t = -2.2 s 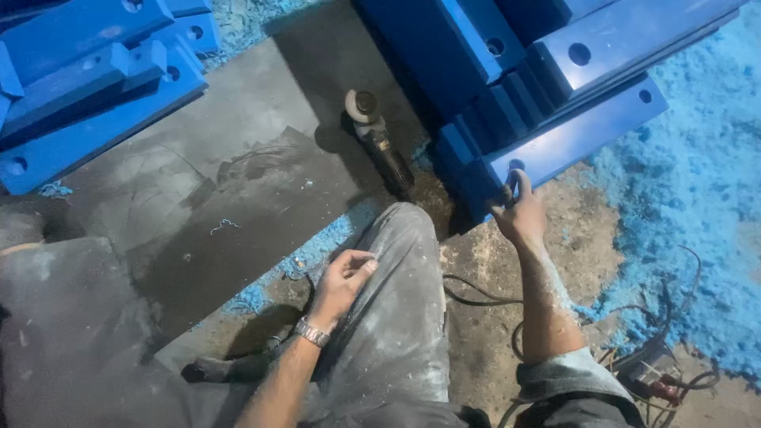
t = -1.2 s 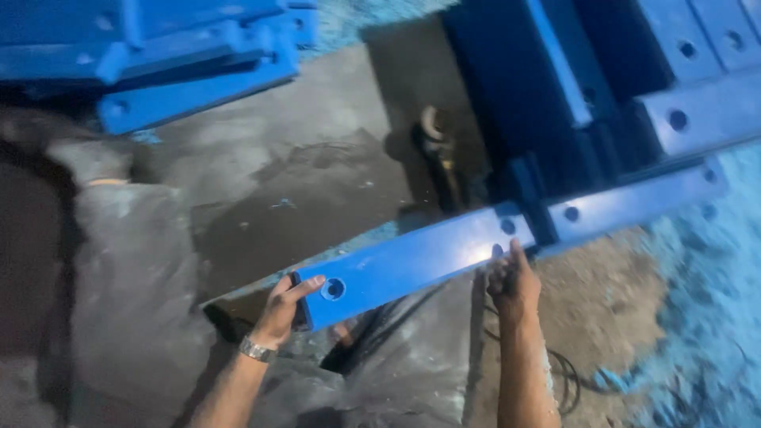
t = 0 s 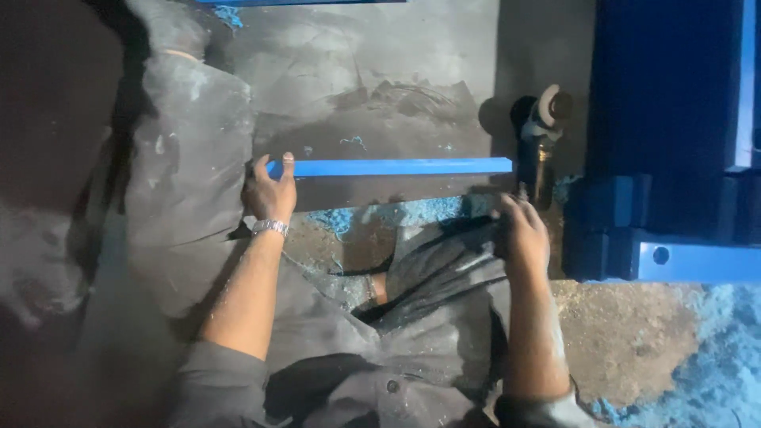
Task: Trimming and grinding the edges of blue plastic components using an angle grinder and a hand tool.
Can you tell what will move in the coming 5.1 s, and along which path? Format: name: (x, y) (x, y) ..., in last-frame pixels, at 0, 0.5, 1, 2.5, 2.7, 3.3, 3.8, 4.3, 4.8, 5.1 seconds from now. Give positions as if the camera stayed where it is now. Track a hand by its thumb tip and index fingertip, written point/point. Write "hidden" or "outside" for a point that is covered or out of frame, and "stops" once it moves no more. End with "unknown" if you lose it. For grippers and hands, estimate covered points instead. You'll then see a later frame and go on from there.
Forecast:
blue plastic bar with holes: (390, 168) (379, 166) (383, 167) (360, 180) stops
angle grinder: (540, 145) (540, 145) (540, 145) (545, 228) (532, 233) (529, 227) (511, 224) (466, 222) (421, 220) (482, 222)
left hand: (292, 156)/(268, 156) (369, 202)/(362, 167) (367, 210)/(367, 166) (346, 193)/(337, 172) (345, 196)/(337, 175) (346, 196)/(338, 177) (345, 198)/(338, 177) (346, 194)/(338, 175) (335, 196)/(340, 178) (344, 193)/(338, 173)
right hand: (511, 201)/(505, 204) (533, 282)/(537, 283) (535, 181)/(558, 175) (538, 254)/(534, 237) (507, 257)/(527, 236) (502, 249)/(525, 226) (489, 251)/(518, 222) (446, 256)/(475, 224) (406, 259)/(439, 219) (462, 249)/(485, 224)

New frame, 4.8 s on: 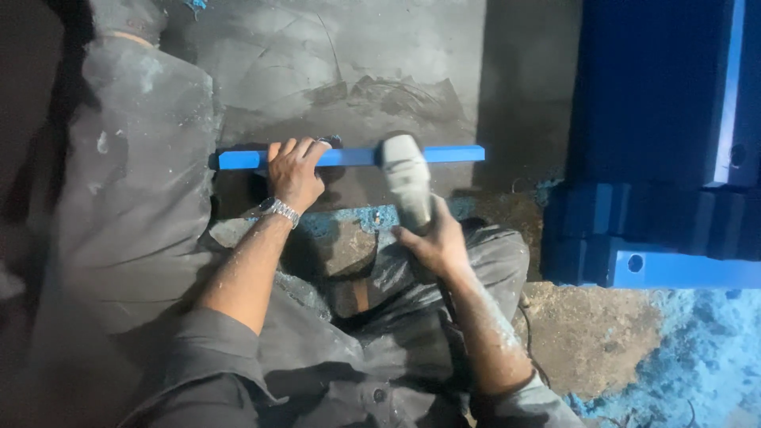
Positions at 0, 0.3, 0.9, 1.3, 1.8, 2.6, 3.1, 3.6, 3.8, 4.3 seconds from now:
blue plastic bar with holes: (352, 157) (350, 153) (372, 152) (430, 153) (430, 151) (440, 153) (438, 153) (431, 160) (438, 156) (429, 157)
angle grinder: (410, 193) (468, 196) (513, 209) (496, 204) (388, 199) (353, 197) (397, 203) (349, 211) (412, 208) (469, 218)
left hand: (322, 170)/(326, 152) (331, 167)/(326, 146) (294, 168)/(293, 148) (335, 169)/(325, 144) (306, 179)/(307, 168) (330, 167)/(326, 152) (319, 172)/(326, 145) (327, 170)/(327, 155) (324, 162)/(324, 153) (330, 171)/(325, 155)
right hand: (395, 231)/(427, 193) (449, 222)/(470, 198) (492, 229)/(517, 211) (474, 225)/(502, 196) (378, 235)/(411, 185) (351, 237)/(379, 182) (383, 235)/(416, 191) (344, 250)/(372, 199) (402, 240)/(423, 201) (452, 245)/(481, 210)

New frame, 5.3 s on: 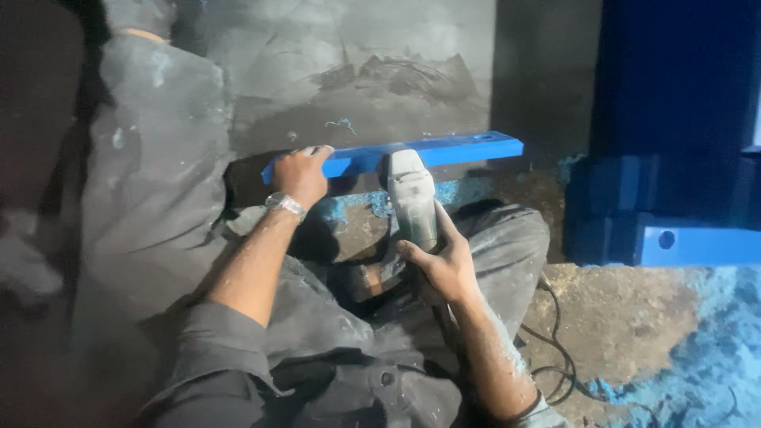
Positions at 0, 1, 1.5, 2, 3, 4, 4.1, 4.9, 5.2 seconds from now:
blue plastic bar with holes: (392, 157) (400, 140) (421, 130) (542, 190) (544, 185) (529, 175) (537, 179) (533, 185) (526, 182)
angle grinder: (414, 212) (586, 226) (586, 248) (679, 328) (653, 316) (608, 306) (634, 314) (647, 345) (544, 348)
left hand: (321, 164)/(333, 151) (316, 165)/(299, 140) (401, 151)/(393, 106) (539, 226)/(570, 191) (565, 227)/(586, 184) (560, 229)/(583, 180) (567, 239)/(591, 187) (522, 253)/(572, 210) (536, 232)/(564, 213)
right hand: (401, 247)/(431, 200) (567, 245)/(588, 221) (554, 285)/(591, 238) (619, 381)/(675, 322) (595, 377)/(646, 319) (562, 377)/(619, 313) (580, 378)/(639, 316) (599, 407)/(652, 348) outside/(575, 353)

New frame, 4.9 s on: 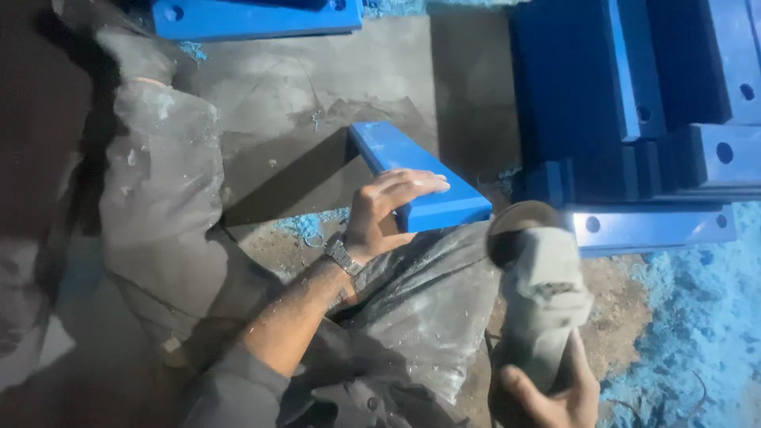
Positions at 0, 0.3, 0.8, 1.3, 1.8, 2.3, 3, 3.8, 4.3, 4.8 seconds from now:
blue plastic bar with holes: (414, 174) (413, 175) (407, 171) (432, 84) (325, 183) (326, 183) (326, 185) (326, 187) (353, 184) (386, 177)
angle grinder: (541, 309) (464, 327) (563, 306) (566, 288) (511, 241) (469, 206) (465, 201) (389, 208) (478, 211) (445, 202)
left hand: (419, 231)/(440, 188) (430, 215)/(444, 195) (431, 230)/(440, 191) (391, 120)/(375, 98) (352, 191)/(362, 173) (340, 192)/(339, 173) (301, 200)/(294, 184) (296, 200)/(294, 187) (329, 200)/(326, 185) (307, 204)/(301, 187)
right hand: (510, 370)/(548, 314) (456, 399)/(491, 328) (541, 351)/(570, 309) (555, 322)/(555, 293) (496, 265)/(496, 254) (452, 223)/(468, 208) (449, 215)/(466, 200) (382, 235)/(404, 207) (461, 222)/(476, 211) (430, 219)/(443, 205)

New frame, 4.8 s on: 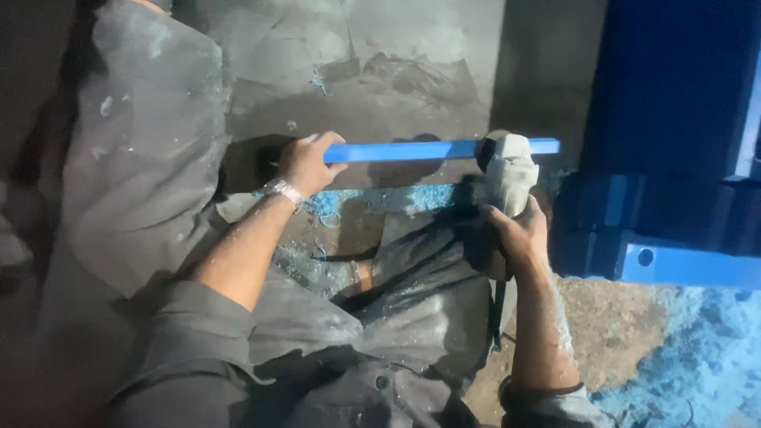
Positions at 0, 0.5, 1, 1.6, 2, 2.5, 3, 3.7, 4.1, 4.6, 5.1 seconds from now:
blue plastic bar with holes: (440, 150) (432, 154) (438, 154) (426, 149) (440, 150) (434, 148) (439, 149) (443, 151) (436, 147) (431, 147) (397, 157)
angle grinder: (508, 193) (507, 197) (418, 195) (460, 193) (358, 189) (368, 184) (379, 195) (381, 193) (499, 194) (437, 207) (417, 208)
left hand: (346, 168)/(342, 148) (342, 171)/(333, 152) (323, 173)/(331, 155) (333, 166)/(326, 150) (338, 165)/(333, 144) (332, 161)/(329, 145) (332, 160)/(330, 143) (337, 164)/(334, 148) (341, 163)/(334, 147) (361, 157)/(374, 138) (324, 162)/(334, 154)
right hand: (489, 210)/(503, 194) (488, 211)/(503, 197) (403, 219)/(430, 195) (436, 207)/(462, 190) (350, 220)/(376, 190) (353, 213)/(380, 190) (363, 226)/(389, 200) (368, 219)/(383, 197) (484, 200)/(495, 190) (421, 226)/(439, 204) (403, 230)/(423, 200)

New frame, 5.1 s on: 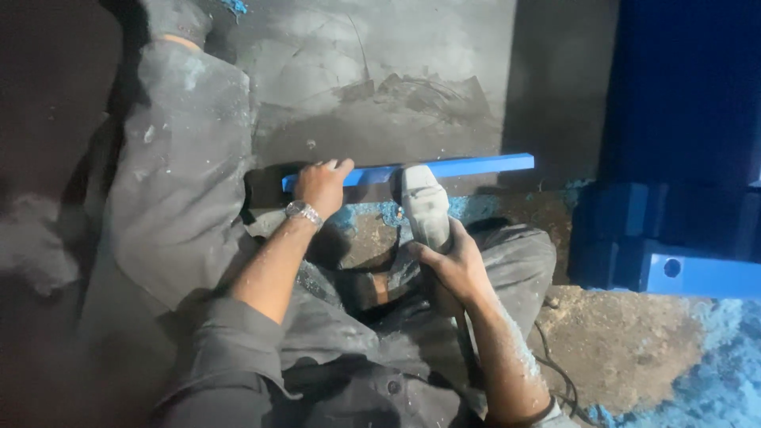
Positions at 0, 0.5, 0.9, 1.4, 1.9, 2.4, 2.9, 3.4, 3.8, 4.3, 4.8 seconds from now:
blue plastic bar with holes: (408, 171) (402, 179) (400, 174) (406, 161) (420, 142) (523, 213) (513, 212) (513, 211) (510, 217) (509, 207) (508, 207)
angle grinder: (428, 224) (498, 221) (571, 235) (560, 252) (567, 274) (650, 343) (636, 341) (559, 351) (646, 360) (561, 377) (691, 350)
left hand: (336, 177)/(346, 170) (341, 194)/(339, 177) (341, 192)/(339, 175) (323, 181)/(304, 157) (421, 158)/(390, 111) (528, 244)/(543, 215) (532, 267)/(549, 227) (541, 264)/(547, 231) (517, 286)/(550, 240) (522, 254)/(549, 249) (526, 281)/(538, 241)
right hand: (414, 245)/(434, 215) (482, 237)/(495, 220) (557, 237)/(559, 229) (548, 264)/(550, 249) (543, 297)/(555, 269) (601, 386)/(635, 340) (584, 390)/(616, 346) (527, 412)/(569, 340) (608, 408)/(639, 361) outside/(567, 364) (677, 384)/(667, 339)

